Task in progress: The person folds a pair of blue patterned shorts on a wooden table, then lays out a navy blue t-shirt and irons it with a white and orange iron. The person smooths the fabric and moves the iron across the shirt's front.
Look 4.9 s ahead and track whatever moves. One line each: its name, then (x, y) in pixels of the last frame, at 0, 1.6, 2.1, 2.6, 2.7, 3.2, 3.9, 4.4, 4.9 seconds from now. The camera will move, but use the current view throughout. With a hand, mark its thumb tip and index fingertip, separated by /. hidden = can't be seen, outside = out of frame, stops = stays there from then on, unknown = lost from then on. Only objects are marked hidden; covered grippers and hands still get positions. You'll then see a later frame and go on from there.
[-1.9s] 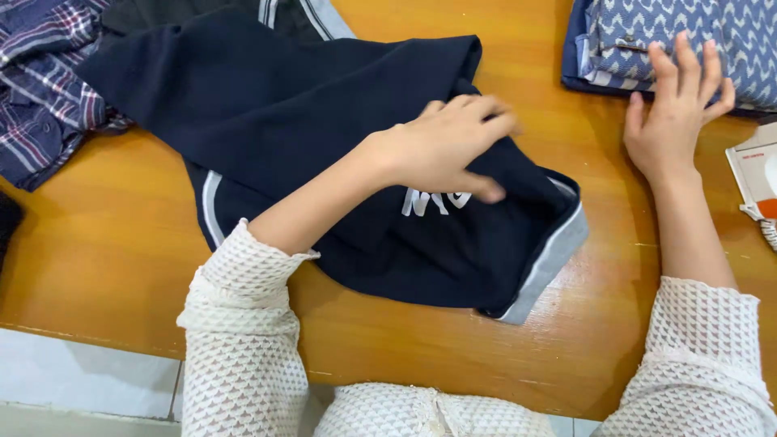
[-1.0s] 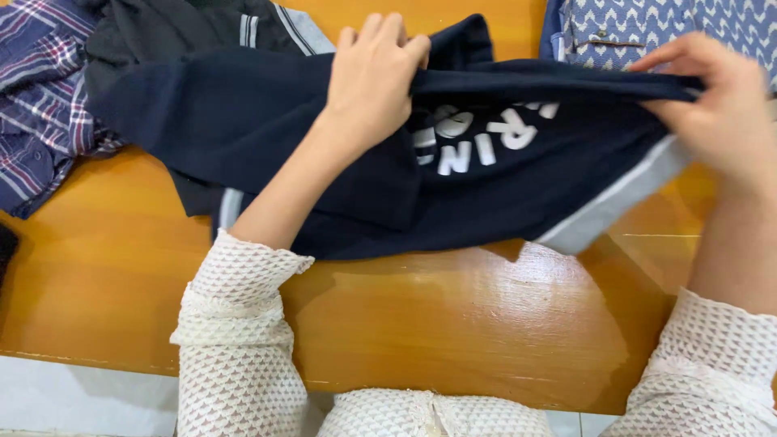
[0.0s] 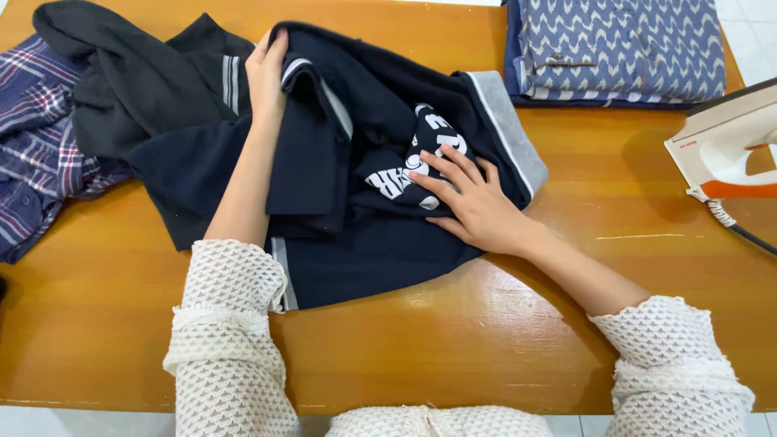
navy t-shirt with white lettering: (364, 182) (340, 112) (345, 112) (417, 125) (402, 143) (429, 161) (431, 156) (426, 156) (434, 156)
left hand: (285, 30)/(293, 34) outside unknown
right hand: (429, 218)/(412, 175) (489, 181)/(473, 177) (367, 221)/(348, 195) (720, 151)/(685, 147) (709, 160)/(674, 164) (504, 210)/(501, 181) (515, 212)/(543, 162) (524, 187)/(535, 172) (596, 167)/(594, 170)

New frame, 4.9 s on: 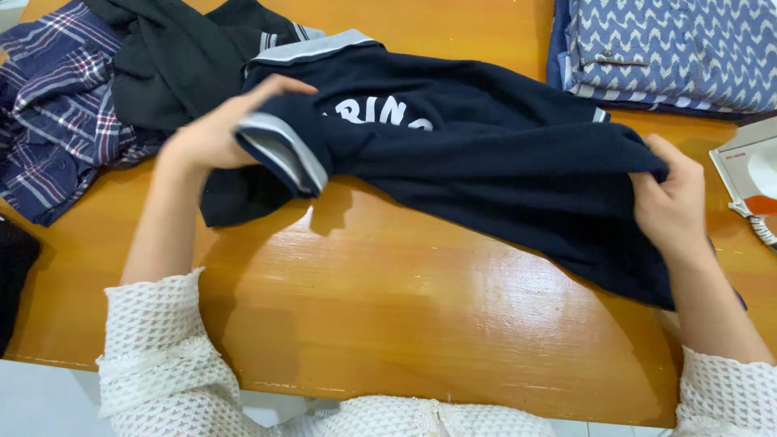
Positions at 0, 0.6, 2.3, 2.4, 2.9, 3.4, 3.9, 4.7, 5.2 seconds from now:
navy t-shirt with white lettering: (461, 152) (464, 164) (434, 182) (441, 190) (436, 211) (436, 211) (454, 233) stops
dark gray polo shirt: (188, 79) (188, 79) (188, 79) (188, 79) (188, 79) (188, 79) (188, 79) (220, 108) (189, 83)
left hand: (284, 150)/(310, 91) (320, 153)/(333, 120) (282, 236)/(331, 261) (275, 239)/(344, 272) (294, 190)/(315, 149) (292, 109)/(273, 96) (453, 207)/(463, 204) (325, 130)/(309, 78) (275, 64)/(255, 36)
right hand: (631, 172)/(628, 175) (565, 235)/(560, 177) (629, 270)/(598, 258) (610, 299)/(579, 275) (549, 200)/(548, 173) (539, 202)/(537, 179) stops

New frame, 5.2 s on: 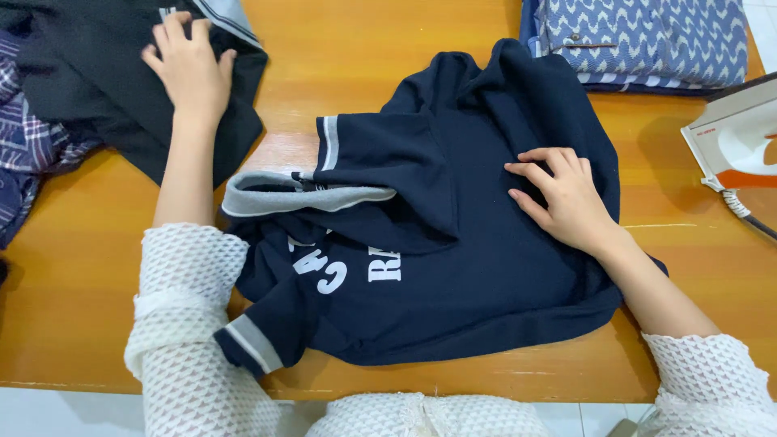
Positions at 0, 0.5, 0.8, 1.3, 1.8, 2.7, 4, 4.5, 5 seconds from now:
navy t-shirt with white lettering: (425, 231) (427, 225) (415, 206) (415, 186) (422, 187) (431, 245) (425, 233) (432, 216) (431, 217)
left hand: (235, 58)/(211, 28) (341, 219)/(370, 161) (270, 119)/(289, 79) (231, 67)/(218, 3) (415, 201)/(420, 147) (404, 180)/(414, 137) (256, 6)/(233, 16) outside (302, 65)/(297, 57)
right hand: (513, 192)/(509, 168) (513, 191)/(509, 167) (512, 194)/(508, 169) (514, 193)/(509, 170) (532, 179)/(536, 152) (542, 128)/(547, 114) (547, 147)/(559, 123) (614, 73)/(615, 49) (581, 90)/(584, 85)

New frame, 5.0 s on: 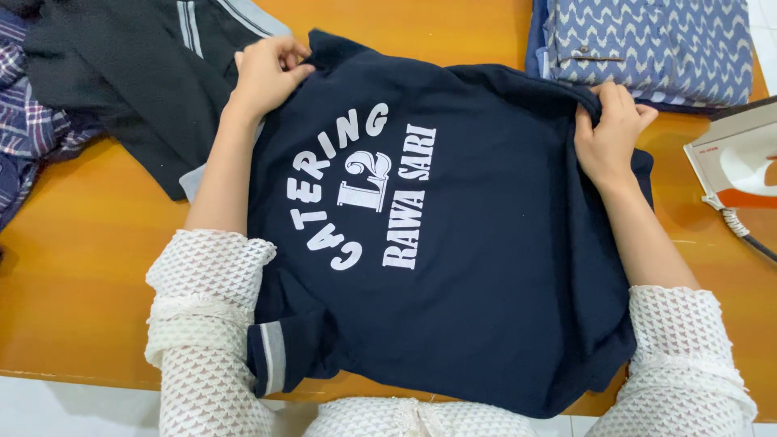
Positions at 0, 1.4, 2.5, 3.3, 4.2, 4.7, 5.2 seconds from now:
navy t-shirt with white lettering: (431, 225) (429, 222) (429, 200) (439, 204) (433, 206) stops
white and orange iron: (741, 155) (741, 155) (741, 155) (741, 155) (741, 155) outside (631, 148)
left hand: (310, 69)/(305, 61) (345, 23)/(335, 6) (351, 73)/(346, 42) (359, 80)/(356, 68) (370, 94)/(362, 67) (377, 93)/(363, 60) (378, 86)/(365, 54)
right hand: (584, 107)/(587, 101) (574, 110)/(576, 105) (582, 88)/(620, 26) (552, 167)/(551, 133) outside outside (682, 134)/(686, 84)

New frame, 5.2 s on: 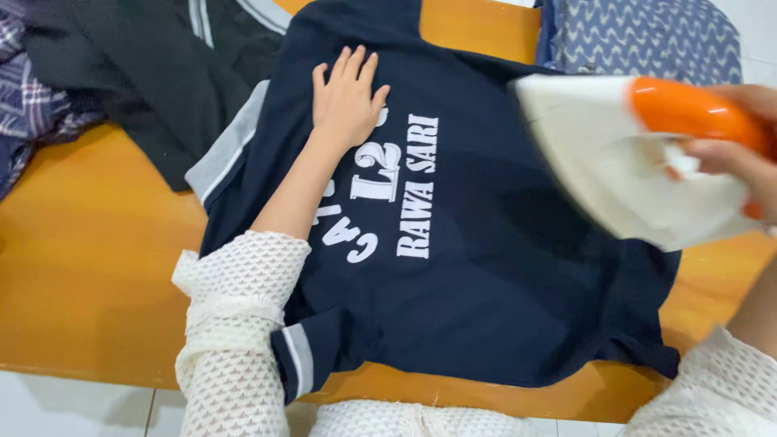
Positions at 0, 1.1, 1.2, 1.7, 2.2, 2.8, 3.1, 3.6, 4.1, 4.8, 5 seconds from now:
dark gray polo shirt: (152, 67) (135, 72) (125, 62) (150, 65) stops
white and orange iron: (649, 158) (488, 204) (488, 204) (492, 202) (522, 231) (602, 233) (610, 233) (599, 219) (500, 179) (537, 186) (537, 161)
left hand: (386, 87)/(373, 54) (256, 64)/(215, 42) (224, 51)/(182, 17) (296, 55)/(302, 26) (368, 119)/(370, 87) (371, 117)/(371, 86) (369, 117)/(371, 88) (375, 119)/(377, 82) (359, 107)/(367, 79) (362, 119)/(365, 82) (372, 115)/(366, 79)
right hand: (689, 145)/(694, 96) (484, 195)/(462, 162) (483, 194)/(460, 164) (480, 193)/(457, 166) (520, 235)/(483, 203) (599, 224)/(574, 192) (610, 236)/(581, 198) (597, 211)/(574, 176) (489, 175)/(459, 140) (538, 185)/(502, 153) (528, 151)/(508, 128)

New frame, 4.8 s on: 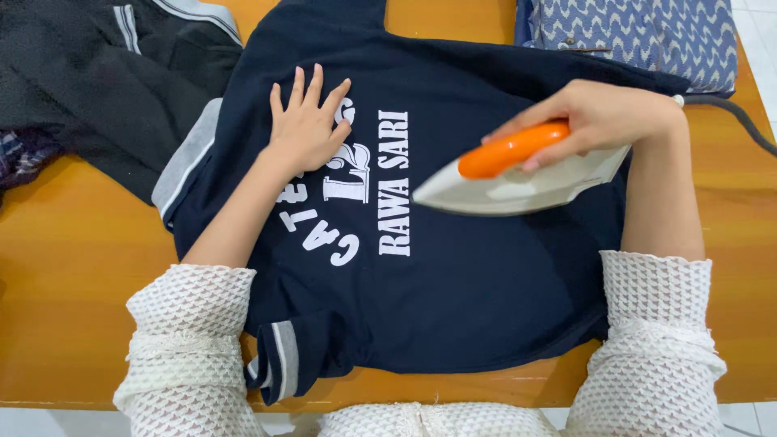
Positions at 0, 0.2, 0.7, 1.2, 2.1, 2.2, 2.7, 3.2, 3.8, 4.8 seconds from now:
white and orange iron: (522, 172) (522, 147) (516, 175) (507, 174) (504, 144) (505, 137) (514, 141) (520, 168) (504, 156) (454, 128)
left hand: (347, 118)/(347, 80) (356, 113)/(348, 77) (353, 114)/(338, 73) (353, 115)/(340, 74) (353, 114)/(340, 73) (354, 113)/(340, 72) (356, 113)/(342, 72) (354, 111)/(342, 71) (349, 107)/(345, 75) (321, 97)/(333, 67)
right hand: (526, 171)/(488, 141) (513, 137)/(493, 115) (523, 177)/(484, 148) (512, 174)/(473, 145) (493, 124)/(477, 107) (490, 111)/(484, 95) (499, 127)/(477, 86) (519, 167)/(477, 136) (496, 152)/(467, 118) (440, 121)/(423, 88)

